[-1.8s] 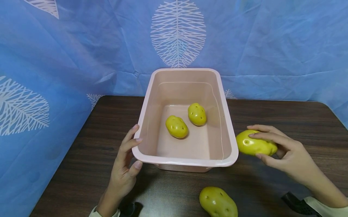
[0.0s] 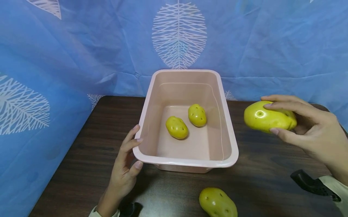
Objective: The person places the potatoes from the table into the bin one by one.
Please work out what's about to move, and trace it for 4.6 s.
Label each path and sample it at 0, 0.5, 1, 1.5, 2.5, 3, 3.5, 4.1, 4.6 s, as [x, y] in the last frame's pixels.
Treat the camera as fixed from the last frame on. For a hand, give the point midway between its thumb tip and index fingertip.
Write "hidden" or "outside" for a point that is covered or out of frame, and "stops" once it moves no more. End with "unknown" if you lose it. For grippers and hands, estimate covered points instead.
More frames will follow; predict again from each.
yellow potato: [270, 117] [268, 105] [265, 96] [258, 88] [239, 78] [232, 74] [219, 74] [207, 74] [199, 76]
right hand: [273, 120] [273, 106] [269, 94] [260, 84] [241, 73] [232, 69] [221, 68] [207, 67] [200, 69]

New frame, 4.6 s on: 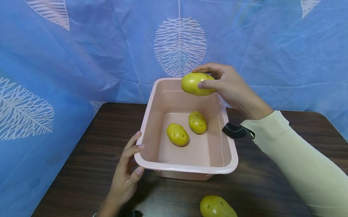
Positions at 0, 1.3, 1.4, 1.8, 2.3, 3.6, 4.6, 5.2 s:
yellow potato: [199, 84] [182, 87] [180, 89] [178, 90] [174, 90] [175, 98] [178, 120] [178, 120]
right hand: [199, 78] [182, 82] [180, 83] [178, 85] [174, 85] [175, 93] stops

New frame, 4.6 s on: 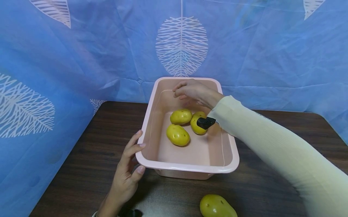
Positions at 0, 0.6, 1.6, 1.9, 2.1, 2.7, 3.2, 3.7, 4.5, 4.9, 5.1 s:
right hand: [178, 94] [177, 93] [174, 93] [176, 94] [178, 95] [184, 95] [190, 96] [196, 98] [208, 101] [214, 104] [217, 107]

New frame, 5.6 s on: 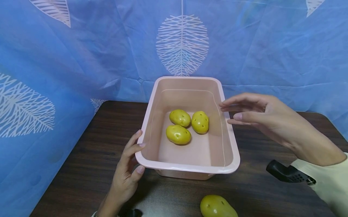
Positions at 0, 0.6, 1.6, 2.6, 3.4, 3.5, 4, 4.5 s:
right hand: [234, 109] [245, 116] [254, 137] [253, 157] [248, 173] [246, 176] [238, 189] [232, 196]

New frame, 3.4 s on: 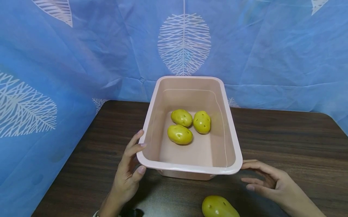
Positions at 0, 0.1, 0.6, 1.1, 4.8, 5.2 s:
yellow potato: [220, 208] [220, 208] [220, 208] [220, 208] hidden [238, 198]
right hand: [250, 174] [249, 176] [241, 190] [234, 197] unknown

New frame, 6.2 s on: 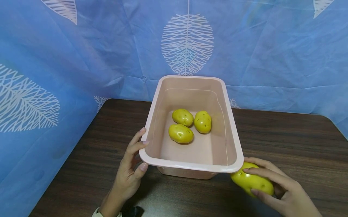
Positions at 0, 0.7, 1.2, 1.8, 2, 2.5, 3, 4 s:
yellow potato: [252, 180] [262, 170] [266, 163] [266, 154] [267, 149] [264, 139] [255, 128] [227, 116]
right hand: [254, 182] [262, 173] [268, 164] [271, 151] [271, 146] [270, 135] [262, 123] [231, 108]

